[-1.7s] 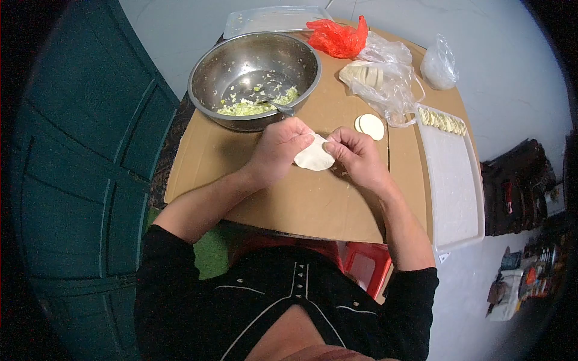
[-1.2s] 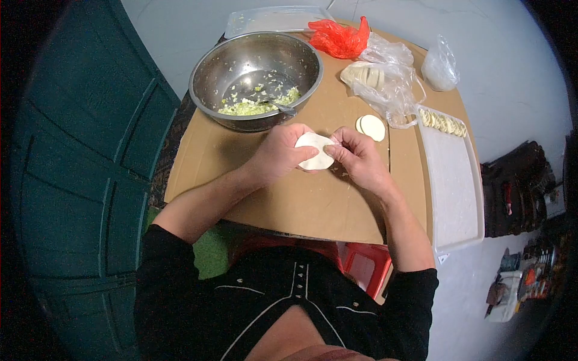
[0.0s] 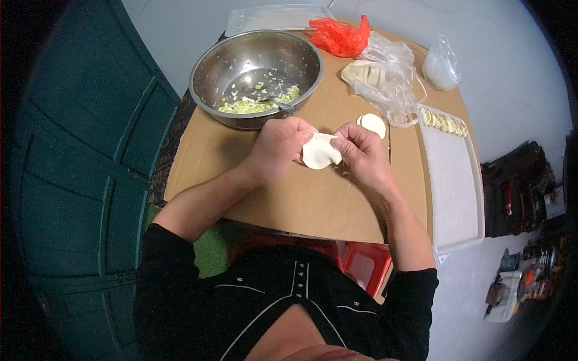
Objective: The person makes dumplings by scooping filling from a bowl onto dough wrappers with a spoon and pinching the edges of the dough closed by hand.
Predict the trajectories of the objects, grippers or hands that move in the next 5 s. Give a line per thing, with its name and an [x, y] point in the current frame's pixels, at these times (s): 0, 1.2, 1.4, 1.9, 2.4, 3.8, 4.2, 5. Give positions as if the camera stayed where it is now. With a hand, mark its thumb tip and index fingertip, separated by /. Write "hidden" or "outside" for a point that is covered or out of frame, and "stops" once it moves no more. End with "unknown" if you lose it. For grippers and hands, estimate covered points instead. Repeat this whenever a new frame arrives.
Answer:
round white dough wrapper: [321, 151] [317, 157] [319, 164] [314, 168] [315, 164] [324, 152] [320, 166] [321, 168]
left hand: [310, 133]/[314, 138] [317, 147]/[317, 146] [319, 149]/[320, 148] [315, 147]/[315, 152] [315, 147]/[313, 145] [317, 149]/[316, 145] [317, 152]/[318, 151] [318, 153]/[317, 151]
right hand: [332, 140]/[335, 147] [326, 144]/[329, 148] [324, 147]/[329, 151] [321, 150]/[325, 155] [324, 143]/[327, 151] [331, 136]/[330, 141] [323, 148]/[326, 149] [323, 148]/[326, 150]

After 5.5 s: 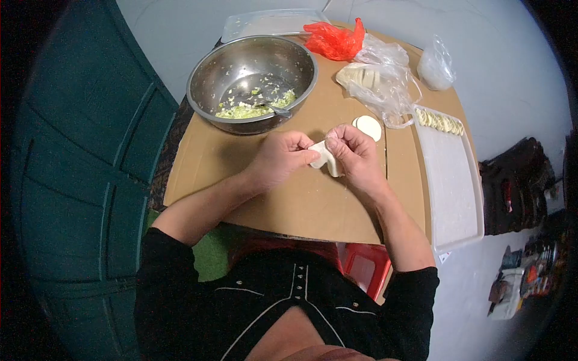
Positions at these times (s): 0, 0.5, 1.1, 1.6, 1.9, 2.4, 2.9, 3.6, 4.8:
round white dough wrapper: [325, 156] [313, 165] [314, 164] [318, 160] [313, 167] [319, 163] [313, 164] [310, 167] [316, 168]
right hand: [328, 139]/[327, 146] [322, 148]/[324, 152] [321, 147]/[324, 153] [323, 144]/[325, 148] [318, 151]/[321, 152] stops

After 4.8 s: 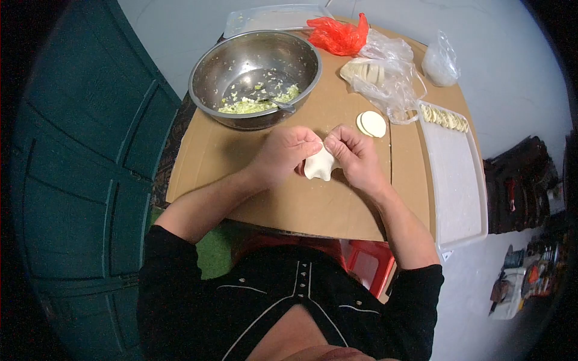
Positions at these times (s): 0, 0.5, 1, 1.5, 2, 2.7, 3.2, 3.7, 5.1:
round white dough wrapper: [320, 163] [322, 164] [324, 160] [322, 151] [323, 163] [317, 159] [281, 177] [216, 162] [219, 76]
metal spoon: [275, 104] [275, 104] [275, 104] [275, 104] [275, 104] [275, 104] [266, 97] [286, 72] [311, 41]
left hand: [318, 149]/[319, 152] [321, 154]/[319, 149] [322, 165]/[326, 158] [319, 146]/[323, 147] [321, 156]/[322, 153] [320, 160]/[324, 162] [274, 179]/[276, 184] [209, 156]/[220, 156] [207, 72]/[224, 64]
right hand: [324, 143]/[327, 150] [324, 142]/[326, 150] [329, 138]/[328, 145] [329, 139]/[329, 143] [327, 151]/[328, 154] [313, 124]/[312, 95] [283, 107]/[273, 92] [282, 68]/[280, 72] [344, 28]/[335, 33]

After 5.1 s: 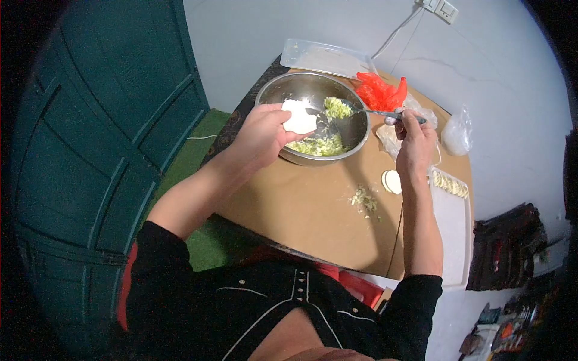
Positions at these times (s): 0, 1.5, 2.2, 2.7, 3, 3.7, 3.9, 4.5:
round white dough wrapper: [298, 117] [291, 123] [277, 188] [330, 228] [351, 233] [366, 200] [370, 192] [364, 192]
metal spoon: [375, 112] [329, 148] [328, 154] stops
left hand: [291, 111]/[303, 107] [279, 115]/[296, 109] [264, 181]/[280, 176] [323, 218]/[336, 218] [345, 223]/[356, 224] [370, 184]/[381, 190] [366, 180]/[377, 182] [360, 181]/[370, 181]
right hand: [404, 112]/[396, 113] [342, 154]/[342, 148] [351, 176]/[349, 156] [212, 349]/[220, 338] outside [383, 200]/[381, 197] [391, 184]/[390, 180] [374, 203]/[380, 197]

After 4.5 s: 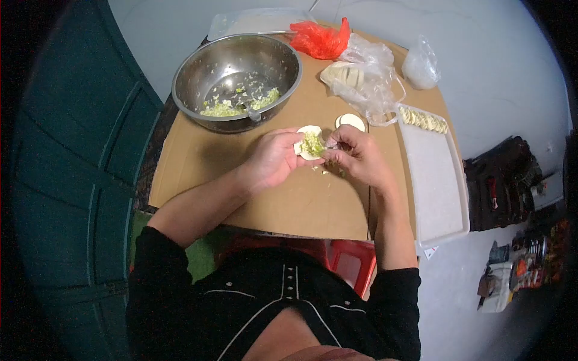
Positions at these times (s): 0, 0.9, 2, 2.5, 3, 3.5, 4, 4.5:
round white dough wrapper: [311, 143] [313, 150] [313, 155] [316, 154] stops
left hand: [300, 132]/[316, 129] [307, 141]/[322, 140] [311, 143]/[324, 143] [312, 143]/[326, 144] [311, 140]/[324, 140] [309, 141]/[324, 142] [320, 155]/[331, 141] [319, 156]/[328, 142]

